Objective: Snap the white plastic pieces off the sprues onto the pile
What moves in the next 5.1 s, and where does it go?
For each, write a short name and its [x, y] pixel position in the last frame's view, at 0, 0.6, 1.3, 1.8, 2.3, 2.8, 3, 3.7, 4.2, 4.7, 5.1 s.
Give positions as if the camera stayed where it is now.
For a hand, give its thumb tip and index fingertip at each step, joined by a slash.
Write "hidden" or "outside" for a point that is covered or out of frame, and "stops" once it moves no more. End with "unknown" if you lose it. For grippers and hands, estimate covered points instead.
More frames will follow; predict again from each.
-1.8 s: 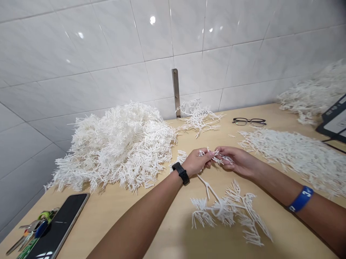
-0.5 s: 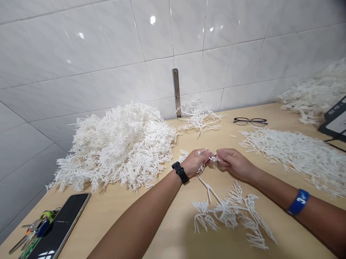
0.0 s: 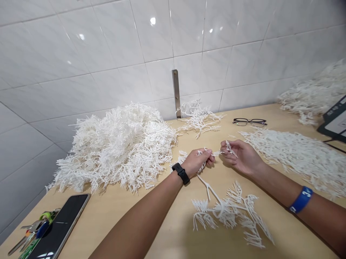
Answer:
white branching plastic sprue: [221, 203] [221, 203] [221, 204] [220, 203] [220, 202] [220, 201] [220, 201] [221, 195] stops
small white plastic sprig: [227, 150] [221, 153] [216, 154] hidden hidden hidden hidden hidden hidden hidden hidden
left hand: [215, 149]/[213, 160] [216, 152]/[215, 161] [215, 154]/[214, 166] [209, 147]/[211, 162] [206, 144]/[215, 158] [203, 141]/[212, 143] [206, 145]/[214, 145] [213, 152]/[210, 153] [216, 152]/[214, 158] [215, 153]/[210, 158] [213, 152]/[210, 157]
right hand: [227, 143]/[225, 146] [220, 144]/[229, 159] [215, 146]/[221, 158] [241, 128]/[251, 141] [224, 144]/[219, 145] [207, 168]/[206, 164] [207, 163]/[217, 169] [211, 152]/[219, 161] [217, 151]/[221, 158] [237, 139]/[234, 143] [235, 138]/[233, 135]

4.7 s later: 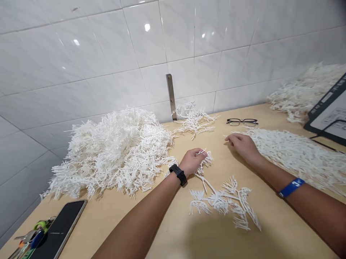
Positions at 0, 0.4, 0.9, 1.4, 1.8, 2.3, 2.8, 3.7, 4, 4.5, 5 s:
left hand: [210, 153]/[206, 158] [208, 152]/[206, 157] [209, 154]/[208, 160] [207, 162]/[208, 167] [206, 163]/[203, 166] [208, 156]/[204, 161] [210, 152]/[205, 159] [213, 161]/[205, 165] [209, 157]/[201, 161] [209, 152]/[205, 157] [211, 154]/[206, 155]
right hand: [230, 138]/[228, 142] [228, 137]/[226, 135] [206, 153]/[212, 162] [209, 161]/[215, 167] [209, 161]/[217, 169] [225, 139]/[223, 142] [206, 153]/[212, 161] [209, 161]/[218, 167] [223, 139]/[232, 149] [230, 140]/[225, 141] [205, 159]/[210, 161]

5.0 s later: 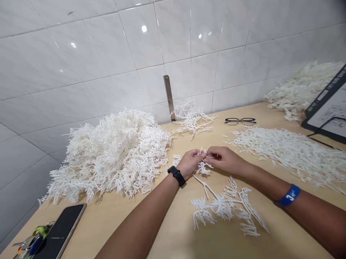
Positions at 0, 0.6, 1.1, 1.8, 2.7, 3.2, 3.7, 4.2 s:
left hand: [209, 154]/[205, 156] [210, 155]/[205, 158] [202, 148]/[199, 154] [209, 154]/[204, 156] [206, 151]/[201, 155] [202, 149]/[199, 154] [201, 148]/[198, 153] [206, 150]/[203, 155]
right hand: [204, 159]/[209, 162] [205, 158]/[215, 165] [210, 149]/[213, 157] [203, 159]/[209, 166] [203, 160]/[210, 165] [208, 150]/[213, 160] [211, 148]/[213, 155] [206, 154]/[209, 162]

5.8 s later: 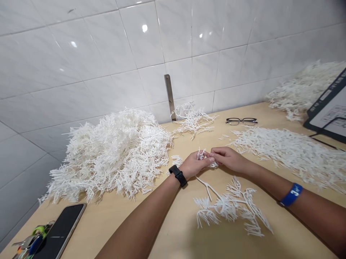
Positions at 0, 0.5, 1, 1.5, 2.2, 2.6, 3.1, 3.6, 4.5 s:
small white plastic sprig: hidden hidden hidden [213, 164] [219, 149] [223, 137] hidden hidden hidden
left hand: [219, 160]/[212, 161] [215, 159]/[206, 161] [213, 157]/[208, 158] [212, 158]/[207, 159] [210, 158]/[206, 161] [209, 153]/[205, 157] [208, 153]/[207, 157] [217, 158]/[208, 159] [213, 161]/[207, 161]
right hand: [209, 154]/[219, 162] [223, 139]/[230, 148] [207, 156]/[210, 163] [209, 160]/[204, 168] [219, 143]/[226, 154] [223, 140]/[233, 146] [208, 157]/[209, 165] [208, 159]/[213, 167] [211, 154]/[216, 163]

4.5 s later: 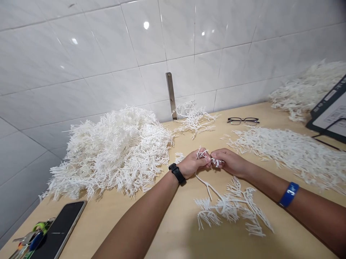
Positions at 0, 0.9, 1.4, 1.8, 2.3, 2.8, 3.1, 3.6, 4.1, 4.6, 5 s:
white branching plastic sprue: [222, 199] [224, 202] [224, 201] [223, 201] [223, 202] [219, 183] [217, 183] [218, 190] [214, 186] [213, 197] [209, 205]
left hand: [214, 161]/[208, 161] [215, 157]/[209, 158] [210, 151]/[209, 154] [202, 145]/[207, 146] [176, 111]/[189, 109] [185, 148]/[184, 150] [189, 160]/[184, 148] [184, 155]/[189, 148] [191, 155]/[188, 149] [195, 155]/[197, 151] [204, 155]/[205, 157]
right hand: [212, 154]/[217, 162] [210, 156]/[210, 167] [223, 142]/[226, 147] [215, 150]/[212, 153] [210, 161]/[207, 158] unknown

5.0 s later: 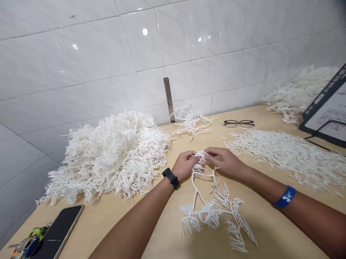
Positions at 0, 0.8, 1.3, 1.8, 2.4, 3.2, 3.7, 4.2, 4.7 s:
white branching plastic sprue: [206, 207] [208, 213] [205, 212] [204, 213] [198, 206] [199, 215] [193, 206] [195, 212] [193, 211]
left hand: [201, 157]/[201, 160] [198, 160]/[198, 167] [201, 161]/[199, 166] [202, 159]/[198, 167] [198, 153]/[200, 161] [203, 160]/[203, 168] [194, 149]/[196, 157] [201, 160]/[205, 165] [199, 154]/[199, 160]
right hand: [205, 156]/[201, 158] [204, 158]/[209, 159] [202, 160]/[212, 167] [205, 159]/[208, 168] [214, 146]/[228, 155] [203, 161]/[211, 170] [211, 146]/[225, 156] [200, 159]/[211, 167] [204, 154]/[210, 165]

